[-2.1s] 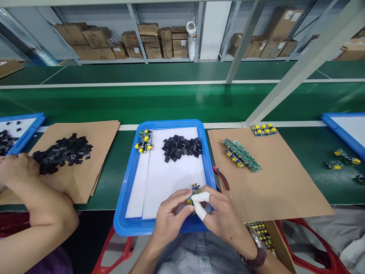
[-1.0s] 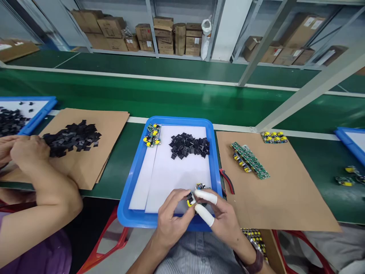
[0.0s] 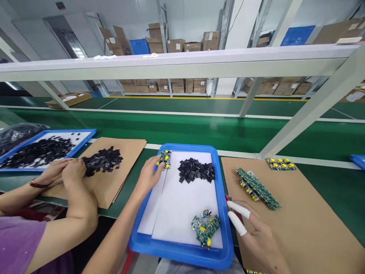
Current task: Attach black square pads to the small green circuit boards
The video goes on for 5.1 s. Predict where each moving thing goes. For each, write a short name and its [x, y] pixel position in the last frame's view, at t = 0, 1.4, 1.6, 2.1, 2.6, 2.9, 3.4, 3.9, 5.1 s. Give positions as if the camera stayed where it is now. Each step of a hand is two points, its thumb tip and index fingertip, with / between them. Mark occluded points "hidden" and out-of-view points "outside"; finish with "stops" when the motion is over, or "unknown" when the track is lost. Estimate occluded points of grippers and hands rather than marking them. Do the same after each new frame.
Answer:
small green circuit board with yellow component: hidden hidden [177, 209] [191, 213] [191, 211] [193, 214] [200, 217] [201, 216] [201, 222]
black square pad: hidden hidden hidden [206, 211] [203, 210] [203, 211] [210, 211] [210, 217] [205, 220]
left hand: [166, 166]/[167, 159] [196, 232]/[193, 219] [179, 212]/[179, 198] [193, 220]/[190, 202] [186, 214]/[191, 201] [198, 222]/[197, 203] [203, 220]/[204, 212] [196, 219]/[199, 207] [204, 233]/[204, 216]
right hand: [232, 216]/[226, 204] [199, 191]/[192, 189] unknown

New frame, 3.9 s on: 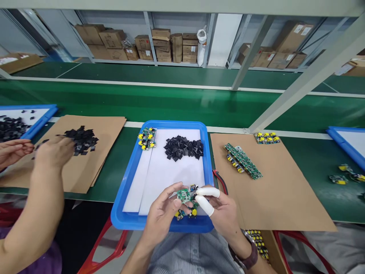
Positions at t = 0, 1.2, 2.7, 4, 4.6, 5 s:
small green circuit board with yellow component: [184, 195] [185, 200] [187, 203] [186, 200] [169, 201] [178, 203]
left hand: [180, 199]/[183, 186] [188, 208]/[188, 195] [190, 209]/[190, 195] [187, 206]/[189, 194] [177, 199]/[181, 195] [195, 201]/[196, 196]
right hand: [198, 199]/[197, 194] [195, 203]/[190, 202] [193, 204]/[189, 201] [189, 201]/[189, 199] [203, 194]/[202, 188] [195, 203]/[194, 194]

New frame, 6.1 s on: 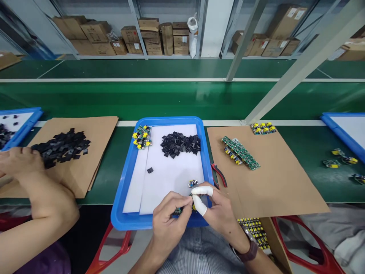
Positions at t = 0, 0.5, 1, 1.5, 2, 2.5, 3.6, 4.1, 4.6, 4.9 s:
small green circuit board with yellow component: [178, 210] [175, 209] [177, 218] [173, 210] [173, 211] [176, 215] [174, 218] [168, 220] stops
black square pad: [191, 198] [191, 197] [192, 203] [191, 202] [192, 206] [191, 204] [189, 204] [185, 209] [184, 211] [185, 213]
left hand: [189, 203]/[194, 203] [188, 203]/[189, 197] [189, 211]/[192, 201] [190, 207]/[190, 198] [188, 209]/[191, 203] [186, 207]/[188, 202] [187, 210]/[192, 203] [186, 214]/[186, 203] [182, 213]/[182, 201] [182, 215]/[184, 203]
right hand: [196, 197]/[192, 195] [196, 201]/[192, 198] [197, 206]/[192, 204] [195, 205]/[190, 201] [194, 209]/[192, 207] [196, 206]/[192, 205] [194, 206]/[188, 205] [191, 211]/[185, 211] [188, 214]/[185, 208] [189, 215]/[187, 210]

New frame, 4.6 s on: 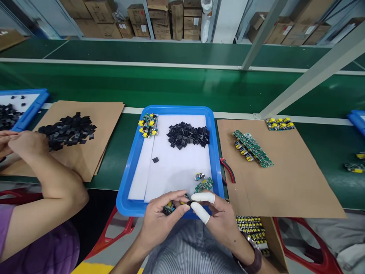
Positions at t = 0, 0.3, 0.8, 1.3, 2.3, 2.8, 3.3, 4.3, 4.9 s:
small green circuit board with yellow component: [168, 209] [170, 210] [171, 205] [171, 209] [171, 211] [172, 210] [175, 194] [189, 193] [189, 196]
black square pad: [189, 202] [191, 205] [192, 204] [190, 206] [189, 206] [191, 200] [198, 194] [198, 191] [193, 194]
left hand: [187, 205]/[188, 193] [187, 206]/[190, 195] [189, 208]/[189, 198] [189, 210]/[190, 204] [188, 210]/[190, 215] [185, 205]/[192, 200] [185, 198]/[182, 179] [189, 199]/[192, 185] [188, 201]/[186, 191]
right hand: [193, 206]/[191, 200] [194, 207]/[192, 203] [195, 206]/[192, 203] [193, 208]/[190, 205] [192, 208]/[188, 204] [195, 205]/[192, 193] [199, 201]/[201, 192] [202, 194]/[199, 185] [191, 200]/[193, 197]

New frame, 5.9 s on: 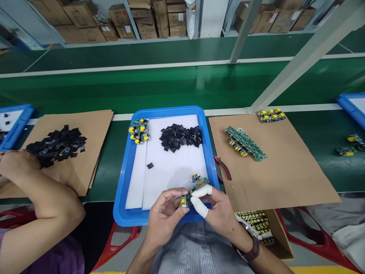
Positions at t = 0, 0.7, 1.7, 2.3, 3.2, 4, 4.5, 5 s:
small green circuit board with yellow component: [186, 201] [186, 202] [181, 204] [179, 203] [139, 147] [143, 149] stops
black square pad: [190, 198] [190, 199] [185, 201] [182, 200] hidden hidden hidden hidden
left hand: [188, 207]/[183, 195] [188, 208]/[184, 196] [186, 209]/[181, 194] [185, 207]/[183, 194] [141, 152]/[144, 141] [141, 158]/[137, 150] [218, 138]/[213, 130] [189, 194]/[187, 185]
right hand: [192, 202]/[192, 201] [194, 202]/[193, 204] [196, 211]/[192, 198] [191, 212]/[183, 204] [213, 195]/[208, 188] [207, 172]/[200, 175] [198, 163]/[202, 164] [197, 188]/[192, 185]

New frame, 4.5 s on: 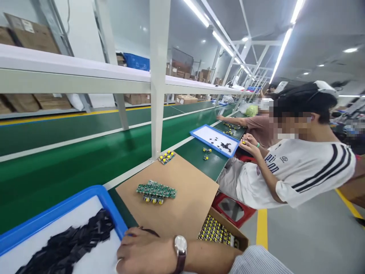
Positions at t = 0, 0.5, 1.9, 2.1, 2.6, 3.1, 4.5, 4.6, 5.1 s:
left hand: [133, 220]/[126, 213] outside outside outside outside outside outside outside outside
right hand: [125, 273]/[131, 270] outside outside outside outside outside outside outside outside

